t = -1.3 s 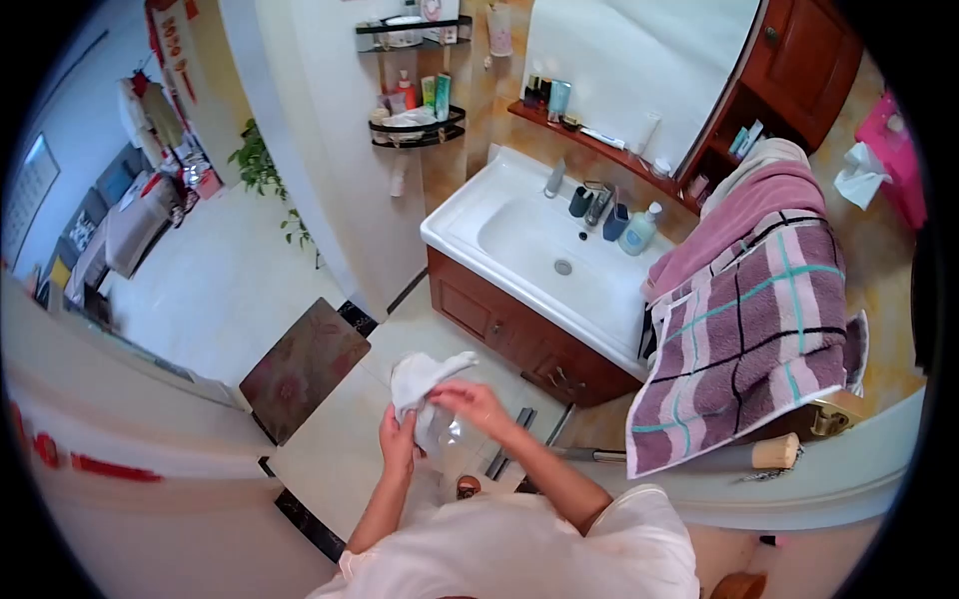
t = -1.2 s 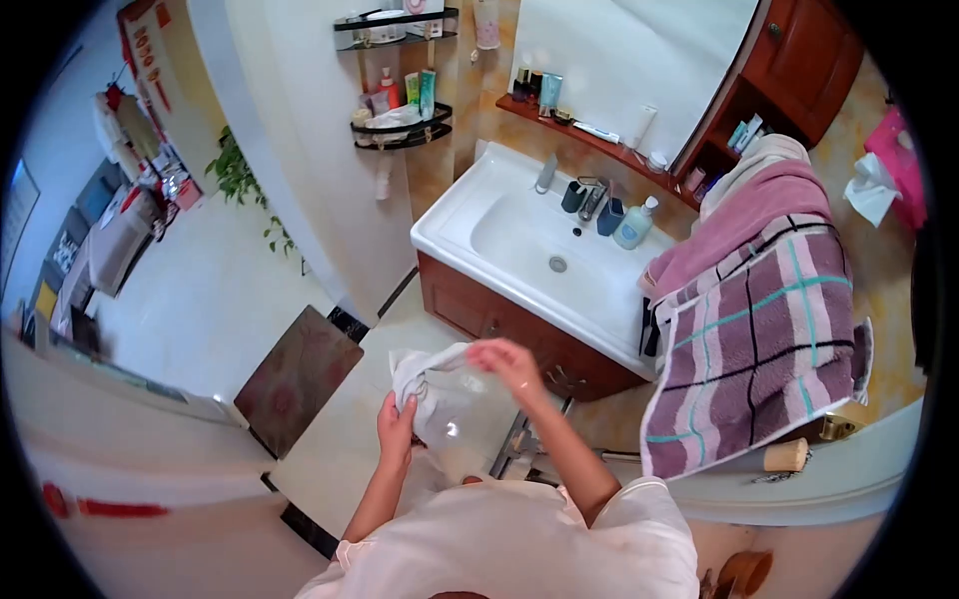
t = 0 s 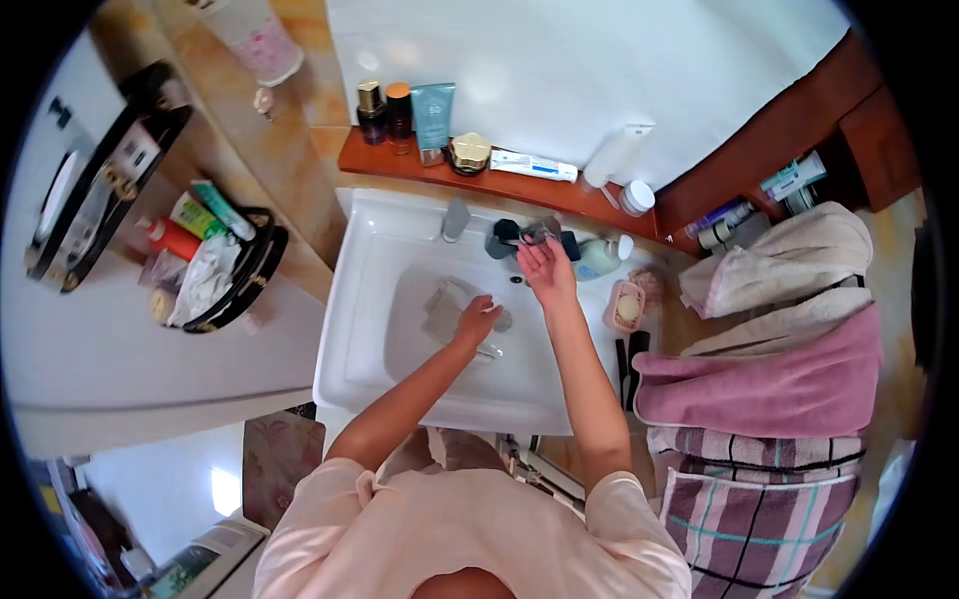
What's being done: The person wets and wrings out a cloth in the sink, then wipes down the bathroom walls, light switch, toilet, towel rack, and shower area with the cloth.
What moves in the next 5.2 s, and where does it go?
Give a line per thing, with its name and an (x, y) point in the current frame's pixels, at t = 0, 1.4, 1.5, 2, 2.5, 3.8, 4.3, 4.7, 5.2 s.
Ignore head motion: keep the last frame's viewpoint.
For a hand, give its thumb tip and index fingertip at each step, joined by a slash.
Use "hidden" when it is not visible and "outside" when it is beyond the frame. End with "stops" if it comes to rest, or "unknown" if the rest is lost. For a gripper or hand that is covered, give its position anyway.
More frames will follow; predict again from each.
white cleaning cloth: (457, 313) (500, 322) (504, 315) (501, 335) (519, 321) (478, 346) (490, 340) (478, 329) (478, 331)
left hand: (499, 307)/(491, 297) (465, 291)/(465, 286) (472, 287)/(472, 283) (474, 357)/(474, 352) (474, 297)/(473, 294) (462, 340)/(467, 357) (478, 323)/(486, 330) (461, 333)/(447, 339) (481, 311)/(495, 320)
right hand: (547, 238)/(536, 237) (555, 351)/(556, 340) (569, 349)/(573, 342) (509, 380)/(510, 360) (588, 338)/(578, 319) (483, 344)/(485, 327) (501, 315)/(497, 326) (484, 354)/(494, 334) (465, 344)/(470, 338)

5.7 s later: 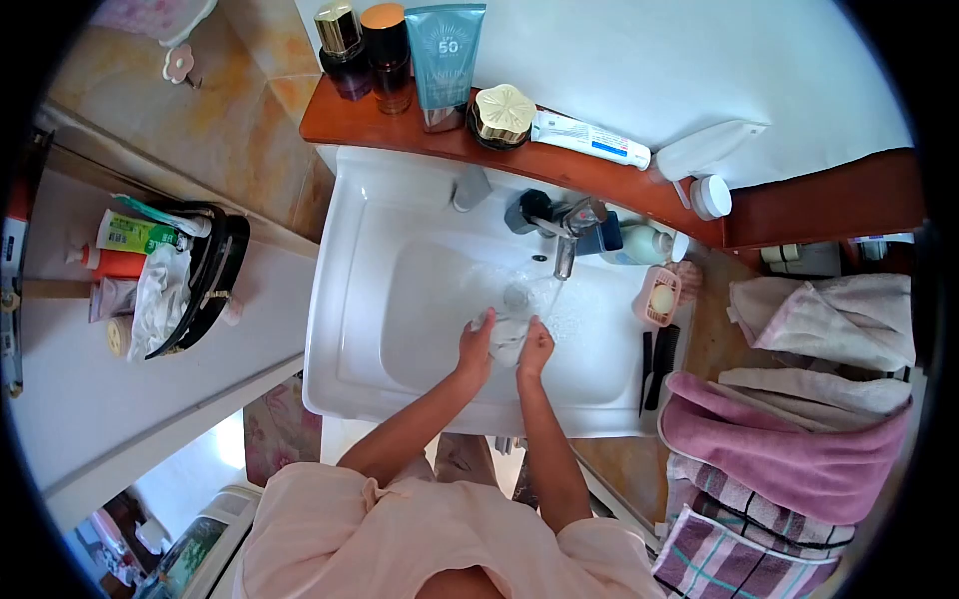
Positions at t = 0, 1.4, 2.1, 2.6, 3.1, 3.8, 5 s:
white cleaning cloth: (506, 337) (506, 309) (495, 330) (494, 331) (527, 321) (511, 341) (489, 336)
left hand: (493, 312)/(489, 311) (480, 291)/(476, 285) (465, 330)/(453, 330) (498, 303)/(509, 311) (488, 322)/(488, 329) (517, 307)/(529, 315) (496, 305)/(505, 311)
right hand: (533, 318)/(523, 330) (530, 312)/(532, 313) (515, 331)/(528, 317) (483, 341)/(489, 342) (552, 321)/(564, 314) (497, 355)/(504, 351) (472, 361)/(477, 354)

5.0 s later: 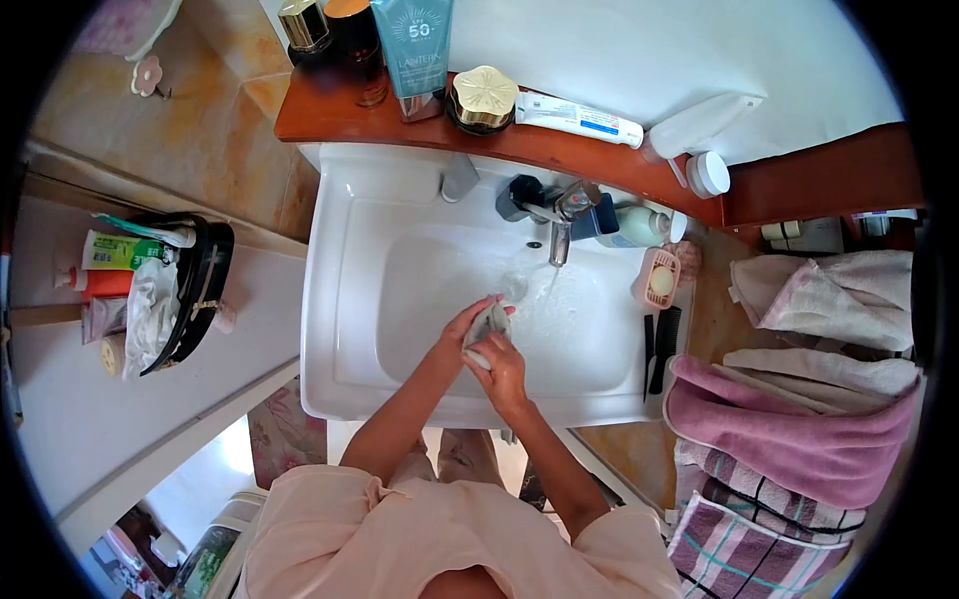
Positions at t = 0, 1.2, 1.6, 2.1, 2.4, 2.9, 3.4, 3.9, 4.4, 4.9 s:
white cleaning cloth: (485, 328) (530, 311) (525, 309) (504, 328) (502, 335) (513, 323) (511, 335) (516, 356) (506, 313) (521, 369)
left hand: (491, 296)/(501, 301) (539, 239)/(576, 218) (515, 249)/(552, 234) (489, 304)/(503, 309) (499, 306)/(510, 309) (488, 310)/(474, 312) (501, 328)/(504, 330) (494, 337)/(541, 349) (518, 344)/(504, 317) (507, 357)/(545, 363)
right hand: (469, 355)/(474, 348) (552, 315)/(566, 299) (543, 319)/(558, 303) (505, 342)/(508, 322) (485, 356)/(490, 353) (542, 302)/(538, 308) (502, 346)/(512, 326) (555, 317)/(539, 285) (498, 296)/(502, 291) (604, 314)/(548, 277)

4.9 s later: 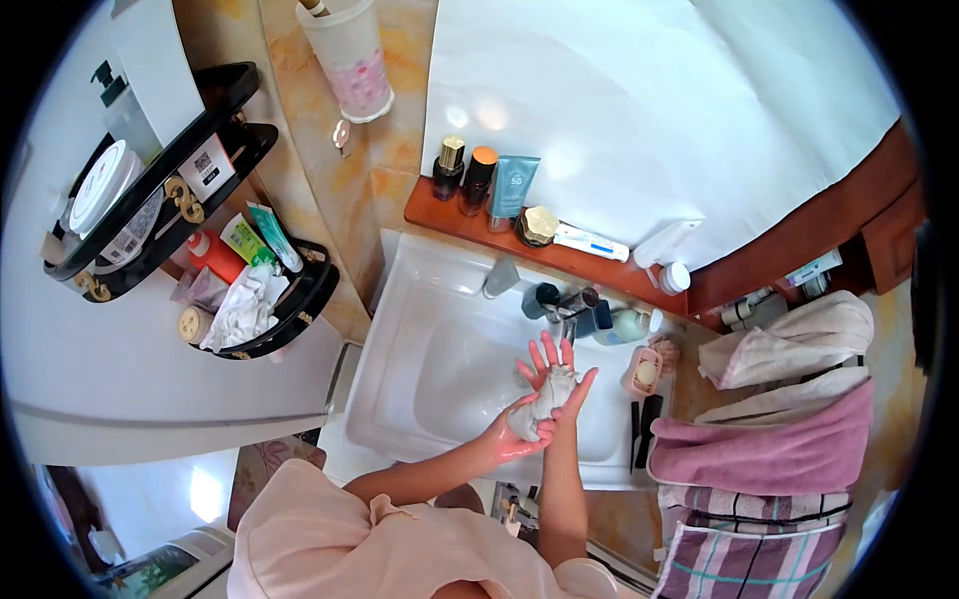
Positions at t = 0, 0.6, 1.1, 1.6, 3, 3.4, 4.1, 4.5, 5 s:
white cleaning cloth: (541, 404) (528, 398) (538, 381) (541, 379) (518, 418) outside outside outside outside
left hand: (533, 393)/(558, 401) (545, 410)/(544, 408) (548, 399)/(539, 393) (549, 388)/(540, 375) (500, 426)/(514, 416) outside outside outside outside
right hand: (599, 368)/(564, 341) (539, 346)/(527, 348) (548, 340)/(539, 345) (559, 334)/(550, 337) (530, 520)/(551, 501) outside outside outside outside

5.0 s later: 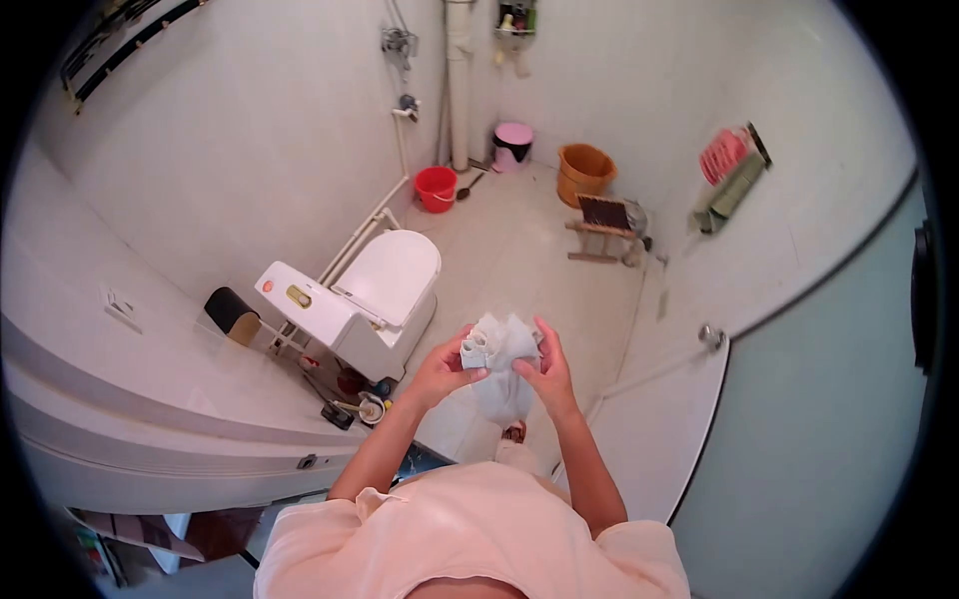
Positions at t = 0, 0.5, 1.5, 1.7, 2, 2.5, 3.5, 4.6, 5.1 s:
white cleaning cloth: (502, 358) (498, 231) (372, 147) (360, 144) (348, 147) (330, 172) hidden (35, 213) hidden
left hand: (486, 369)/(490, 338) (478, 250)/(466, 227) (353, 168)/(349, 168) (351, 145)/(353, 144) (333, 132)/(331, 134) (303, 204)/(279, 217) (117, 445)/(80, 475) unknown
right hand: (516, 357)/(532, 319) (523, 197)/(519, 200) (392, 124)/(390, 122) (362, 119)/(358, 116) (371, 155)/(357, 152) (329, 156)/(316, 171) unknown

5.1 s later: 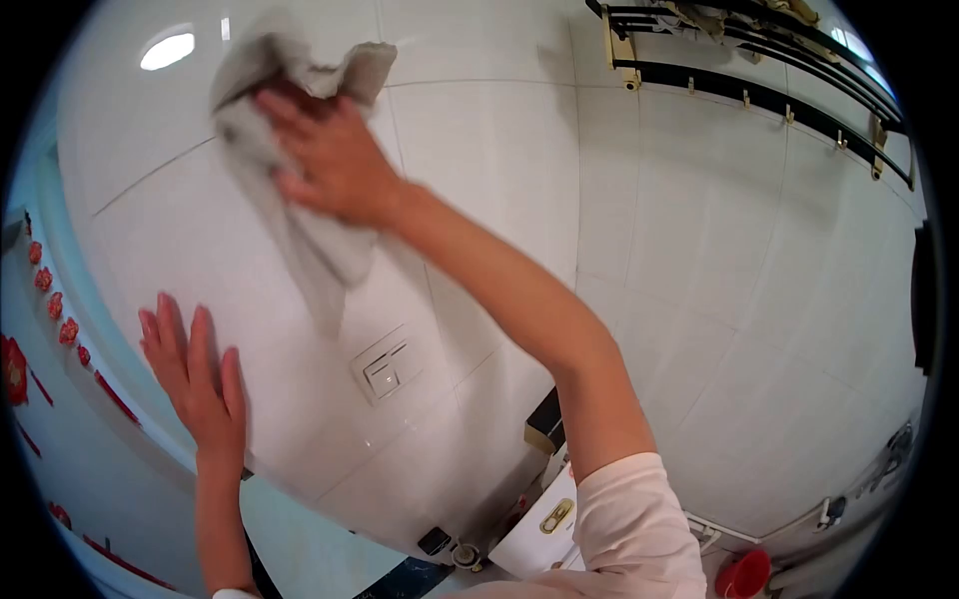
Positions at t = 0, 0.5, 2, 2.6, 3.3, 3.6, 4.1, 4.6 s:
white cleaning cloth: (294, 142) (527, 292) (438, 373) (440, 374) (436, 366) (430, 367) (443, 388) (431, 369)
left hand: (217, 349)/(200, 306) (236, 364)/(226, 323) (243, 360)/(235, 331) (393, 392)/(393, 361) (393, 388)/(390, 357) stops
right hand: (281, 182)/(283, 137) (529, 281)/(535, 272) (447, 379)/(446, 355) (440, 383)/(445, 355) (434, 389)/(426, 367) (430, 386)/(422, 367) (445, 404)/(436, 383) (431, 383)/(425, 363)

